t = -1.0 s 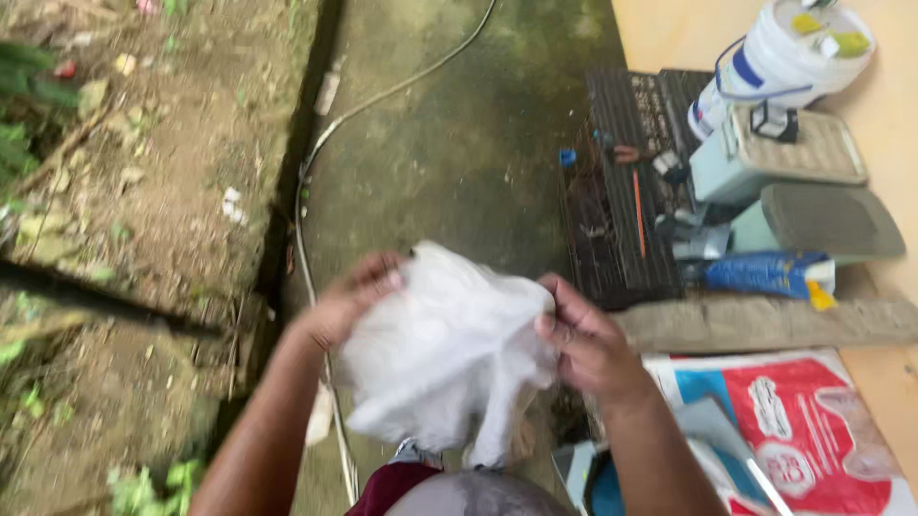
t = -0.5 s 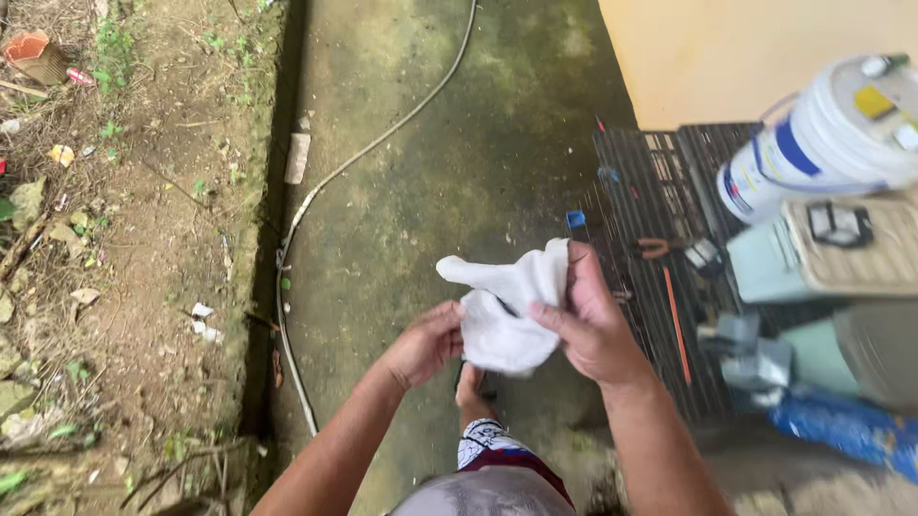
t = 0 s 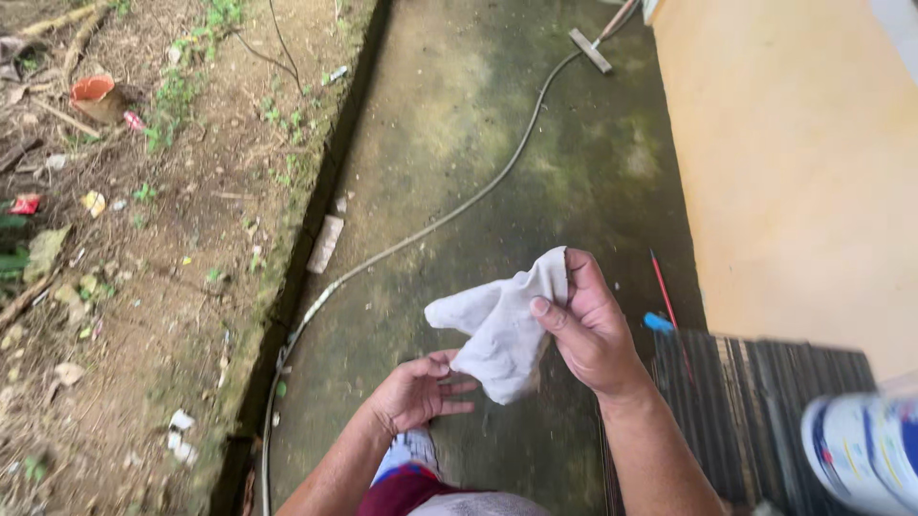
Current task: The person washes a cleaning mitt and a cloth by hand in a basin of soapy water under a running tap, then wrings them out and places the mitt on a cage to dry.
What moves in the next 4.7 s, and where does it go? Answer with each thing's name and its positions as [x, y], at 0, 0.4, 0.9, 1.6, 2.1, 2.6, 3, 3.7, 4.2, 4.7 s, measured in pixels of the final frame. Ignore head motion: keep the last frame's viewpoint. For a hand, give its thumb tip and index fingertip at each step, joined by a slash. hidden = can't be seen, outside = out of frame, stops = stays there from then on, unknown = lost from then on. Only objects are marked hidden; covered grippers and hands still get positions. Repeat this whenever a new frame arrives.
white cloth: [502, 327] [499, 300] [480, 312] [497, 331] [485, 363] [496, 351] [503, 373] [521, 380] [566, 391] [595, 412]
left hand: [446, 372]/[472, 355] [428, 312]/[435, 303] [380, 318]/[383, 313] [368, 307]/[376, 304] [335, 329]/[360, 329] [388, 344]/[385, 330] [389, 333]/[397, 323] [428, 368]/[431, 353] [478, 376]/[480, 362] [506, 391]/[506, 379]
right hand: [539, 307]/[545, 265] [578, 292]/[586, 252] [573, 286]/[589, 270] [594, 343]/[594, 316] [606, 357]/[597, 342] [623, 339]/[602, 326] [617, 331]/[607, 329] [633, 360]/[631, 362] [676, 377]/[674, 382] [706, 397]/[706, 392]

